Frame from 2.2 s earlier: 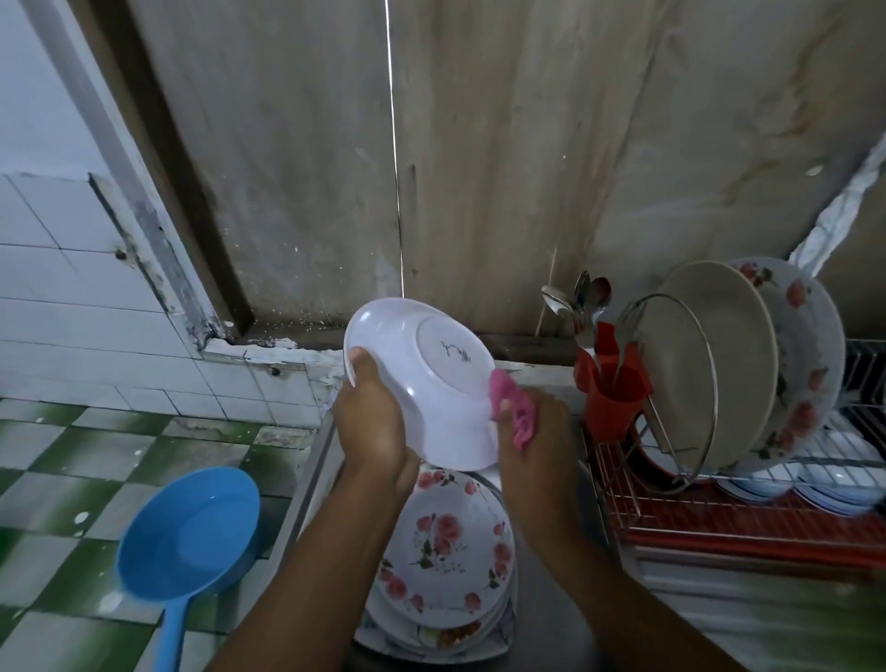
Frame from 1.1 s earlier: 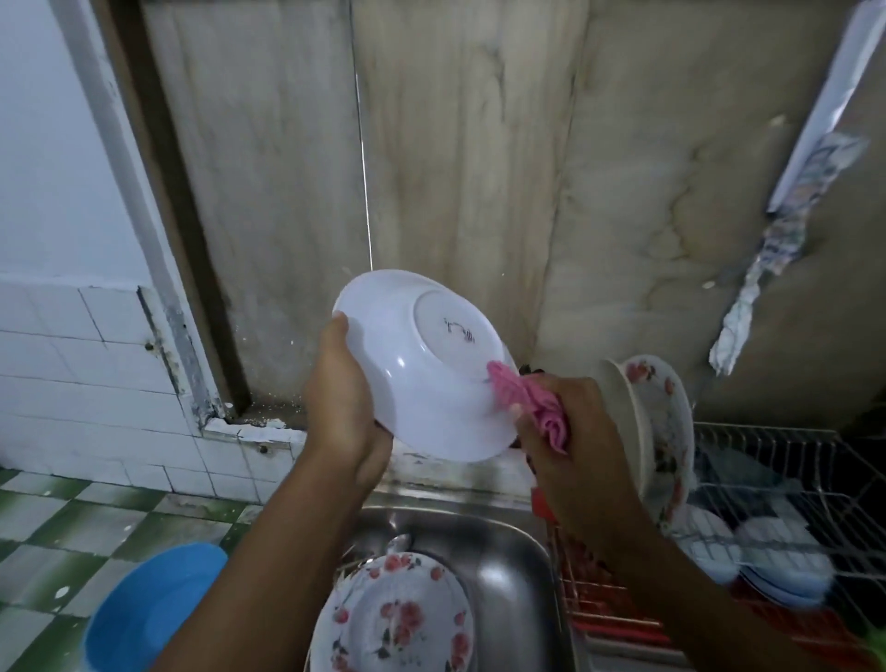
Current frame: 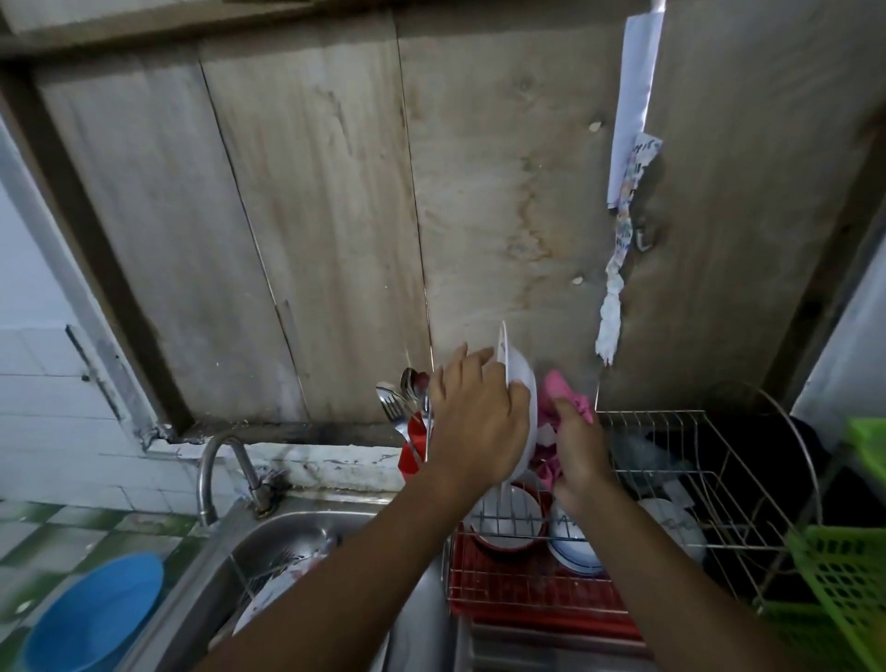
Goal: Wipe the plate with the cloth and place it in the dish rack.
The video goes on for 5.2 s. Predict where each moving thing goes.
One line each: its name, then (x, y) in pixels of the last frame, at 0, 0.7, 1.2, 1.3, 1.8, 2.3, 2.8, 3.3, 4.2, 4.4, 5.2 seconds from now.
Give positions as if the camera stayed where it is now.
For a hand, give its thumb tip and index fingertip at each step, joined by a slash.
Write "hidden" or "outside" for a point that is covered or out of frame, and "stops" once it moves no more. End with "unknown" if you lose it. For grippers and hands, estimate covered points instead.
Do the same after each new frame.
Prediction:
pink cloth: (558, 416) (555, 430) (451, 328) (407, 340) (296, 479) (358, 582) (372, 603) (370, 595) (359, 506) (352, 513) (358, 531)
white rose-patterned deep plate: (516, 413) (507, 435) (473, 481) (465, 490) stops
white rose-patterned deep plate: (284, 589) (284, 589) (284, 589) (284, 589) (284, 589) (279, 611) (286, 618) (252, 619) (212, 460) (242, 514) (226, 529)
left hand: (512, 377)/(503, 359) (510, 410)/(483, 370) (469, 379)/(467, 357) (425, 388)/(408, 368) (294, 525)/(306, 536) (275, 629)/(255, 631) (263, 652)/(237, 650) (240, 630)/(217, 628) (258, 466)/(267, 429) (274, 512)/(295, 488) (258, 518)/(288, 509)
right hand: (549, 384)/(530, 390) (556, 413)/(547, 413) (456, 319)/(443, 331) (410, 342)/(403, 360) (293, 471)/(288, 484) (349, 563)/(355, 565) (362, 586)/(365, 584) (362, 580)/(359, 586) (350, 496)/(354, 490) (344, 504)/(343, 508) (366, 511)/(360, 520)

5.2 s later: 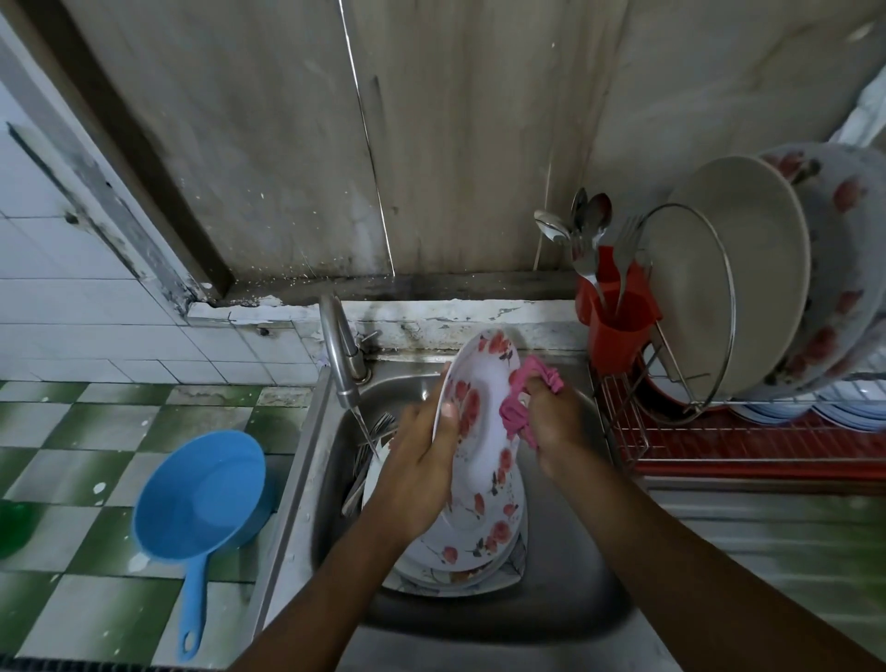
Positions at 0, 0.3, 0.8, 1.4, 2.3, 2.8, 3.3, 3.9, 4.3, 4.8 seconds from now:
pink cloth: (526, 398) (458, 331) (483, 311) (457, 318) (521, 358) (495, 299) (448, 420) (463, 329) (461, 391) (451, 377)
white rose-patterned deep plate: (476, 423) (471, 400) (484, 383) (485, 344) (456, 354) (477, 397) (445, 372) (459, 380) (451, 348) (437, 316)
left hand: (451, 396)/(468, 382) (430, 348)/(455, 324) (442, 335)/(471, 316) (425, 311)/(460, 296) (403, 331)/(432, 323) (437, 340)/(469, 329) (399, 308)/(428, 312) (413, 327)/(465, 330) (394, 326)/(423, 306) (387, 307)/(410, 279)
right hand: (537, 375)/(523, 385) (452, 315)/(447, 301) (482, 292)/(476, 289) (455, 307)/(436, 314) (513, 365)/(519, 351) (500, 276)/(484, 283) (423, 422)/(421, 415) (452, 328)/(456, 324) (454, 395)/(460, 386) (435, 375)/(435, 369)

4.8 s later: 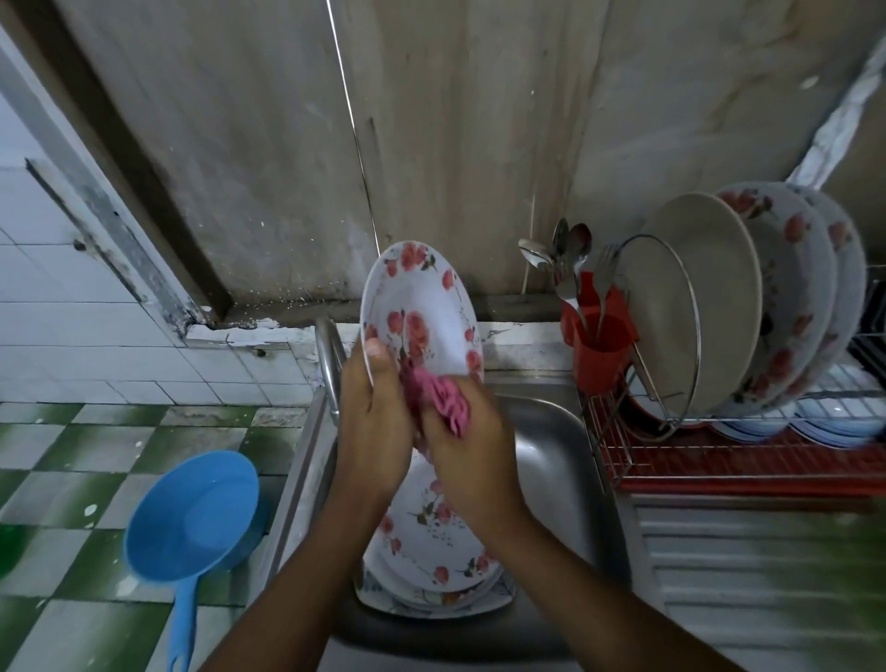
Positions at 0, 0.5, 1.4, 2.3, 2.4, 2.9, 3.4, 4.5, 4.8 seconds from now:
pink cloth: (438, 396) (447, 313) (579, 320) (479, 329) (507, 320) (498, 308) (399, 313) (417, 325) (464, 352)
white rose-patterned deep plate: (419, 339) (459, 428) (443, 301) (414, 305) (416, 319) (428, 370) (434, 410) (393, 342) (396, 323)
left hand: (376, 331)/(398, 304) (415, 363)/(459, 354) (323, 281)/(322, 286) (357, 262)/(381, 292) (352, 270)/(370, 295) (393, 316)/(403, 347) (352, 302)/(431, 334) (318, 295)/(360, 312) (310, 291)/(351, 303)
right hand: (422, 394)/(423, 389) (444, 301)/(442, 298) (526, 288)/(533, 267) (463, 340)/(471, 330) (489, 320)/(493, 329) (496, 301)/(498, 325) (399, 332)/(397, 298) (414, 340)/(423, 314) (449, 366)/(464, 347)

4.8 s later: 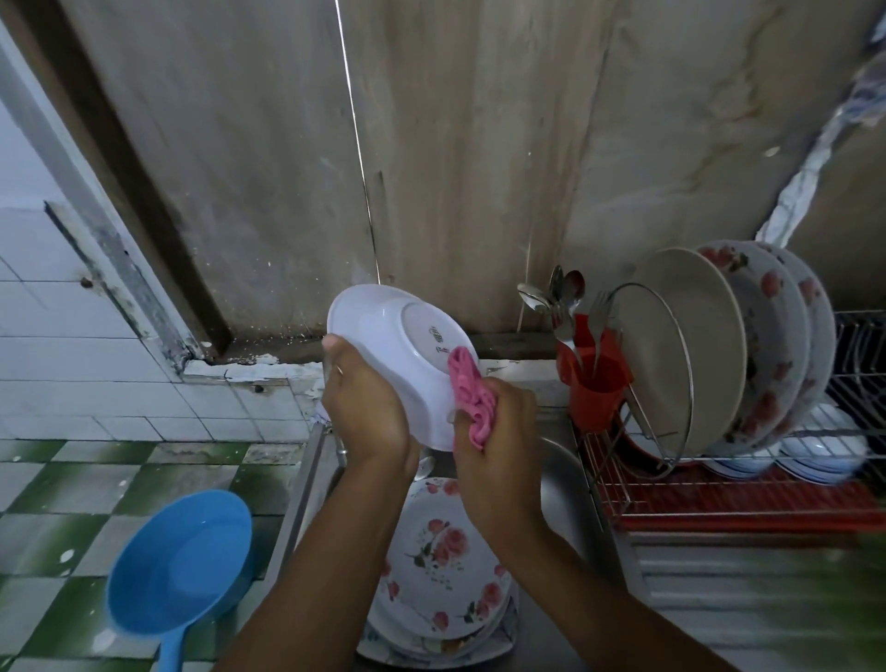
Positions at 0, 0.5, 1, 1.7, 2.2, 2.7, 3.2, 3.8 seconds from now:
pink cloth: (472, 394) (475, 322) (429, 356) outside (882, 303) (809, 330) outside (741, 290)
white rose-patterned deep plate: (408, 366) (436, 417) (440, 307) outside outside (847, 329) (851, 344) (851, 344)
left hand: (328, 335)/(365, 345) (357, 342)/(402, 370) (333, 261)/(387, 274) outside outside (884, 288)/(790, 275) outside (835, 353)/(796, 328)
right hand: (458, 408)/(471, 388) (464, 310)/(478, 342) (418, 378)/(423, 322) outside (877, 267)/(831, 271) (797, 317)/(763, 316) outside/(880, 267) (714, 281)/(763, 284)

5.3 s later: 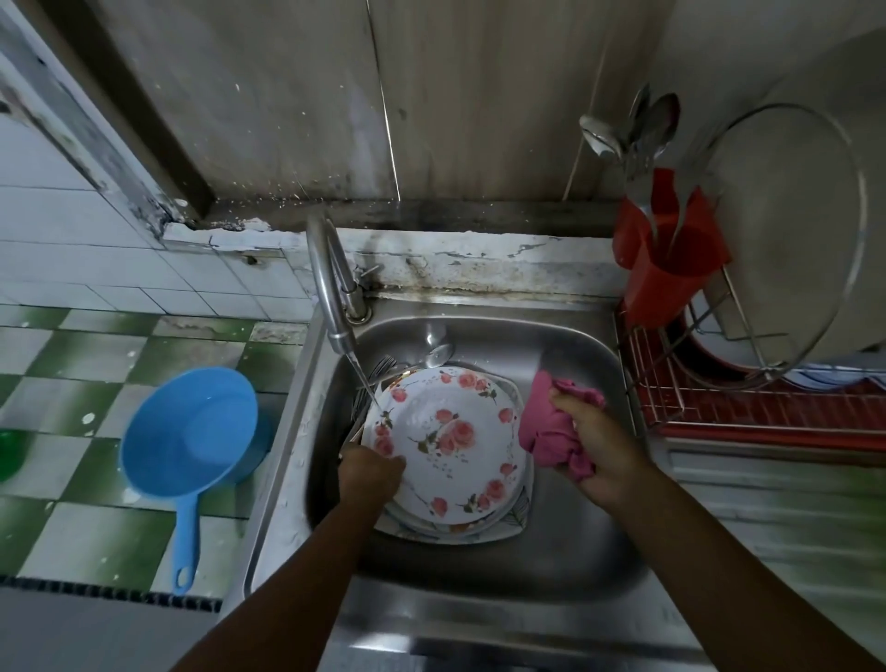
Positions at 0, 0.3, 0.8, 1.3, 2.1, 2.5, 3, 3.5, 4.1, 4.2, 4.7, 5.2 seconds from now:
pink cloth: (554, 425) (558, 431) (554, 401) (579, 366) (579, 373) (502, 275) (530, 260) (524, 294) (476, 352) (485, 362) (494, 222) (435, 294)
white rose-patterned deep plate: (443, 443) (421, 452) (451, 401) (496, 388) (507, 406) (534, 391) (529, 384) (540, 367) (484, 267) (493, 271) (521, 359) (477, 351)
left hand: (406, 460)/(363, 452) (380, 462)/(382, 457) (433, 365)/(440, 358) (469, 361)/(469, 328) (477, 370)/(479, 341) (477, 302)/(511, 292) (470, 294)/(512, 277) (472, 310)/(510, 286) (403, 266)/(425, 243) (397, 265)/(429, 242) (434, 281)/(492, 261) (421, 255)/(486, 280)
right hand: (548, 393)/(542, 389) (552, 394)/(546, 397) (543, 364)/(533, 379) (575, 340)/(569, 356) (578, 346)/(570, 350) (493, 269)/(489, 254) (523, 240)/(512, 228) (528, 289)/(527, 283) (471, 362)/(470, 341) (484, 374)/(482, 342) (491, 229)/(489, 215) (416, 294)/(398, 291)

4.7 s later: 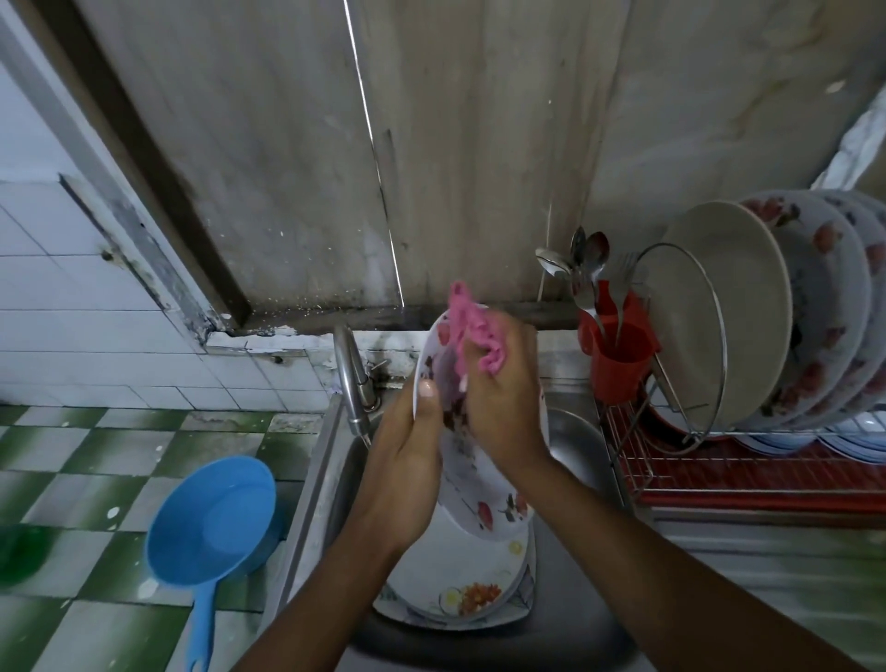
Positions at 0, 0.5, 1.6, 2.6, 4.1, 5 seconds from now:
pink cloth: (473, 330) (432, 384) (490, 433) (490, 405) (469, 373) (529, 368)
white rose-patterned deep plate: (478, 423) (459, 420) (452, 392) (466, 415) (452, 307) (432, 361)
left hand: (430, 376)/(468, 361) (421, 358)/(470, 372) (390, 377)/(418, 359) (413, 378)/(446, 372) (428, 272)/(455, 297) (380, 316)/(394, 344)
right hand: (472, 335)/(470, 325) (418, 385)/(405, 383) (489, 444)/(494, 424) (493, 410)/(497, 400) (450, 392)/(467, 350) (520, 344)/(519, 364)

